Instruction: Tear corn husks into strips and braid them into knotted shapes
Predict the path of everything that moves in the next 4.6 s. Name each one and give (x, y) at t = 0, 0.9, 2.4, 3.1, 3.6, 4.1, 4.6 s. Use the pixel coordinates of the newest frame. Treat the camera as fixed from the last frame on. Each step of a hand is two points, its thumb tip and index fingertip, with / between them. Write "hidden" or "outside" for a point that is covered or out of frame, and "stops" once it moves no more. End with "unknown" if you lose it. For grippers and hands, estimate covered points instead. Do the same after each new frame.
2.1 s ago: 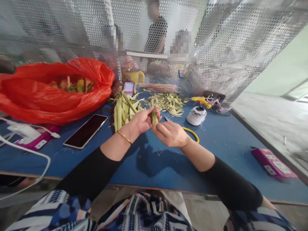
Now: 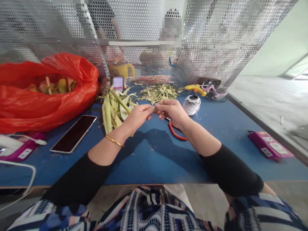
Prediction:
bundle of corn husk strips: (152, 112) (142, 128) (139, 125) (142, 130) (142, 131) (142, 133) (147, 140)
spool of white string: (192, 105) (192, 105) (192, 105) (192, 105) (192, 105) (192, 105) (186, 110)
left hand: (155, 108)/(153, 117) (158, 110)/(159, 117) (139, 103)/(142, 104) (145, 108)/(147, 109) (146, 110)/(148, 110) (149, 113)/(151, 113) (160, 121)/(160, 122)
right hand: (154, 106)/(159, 110) (155, 107)/(158, 110) (137, 138)/(143, 144) (183, 134)/(181, 131) (172, 114)/(171, 114) (173, 114)/(172, 114) (154, 136)/(155, 140)

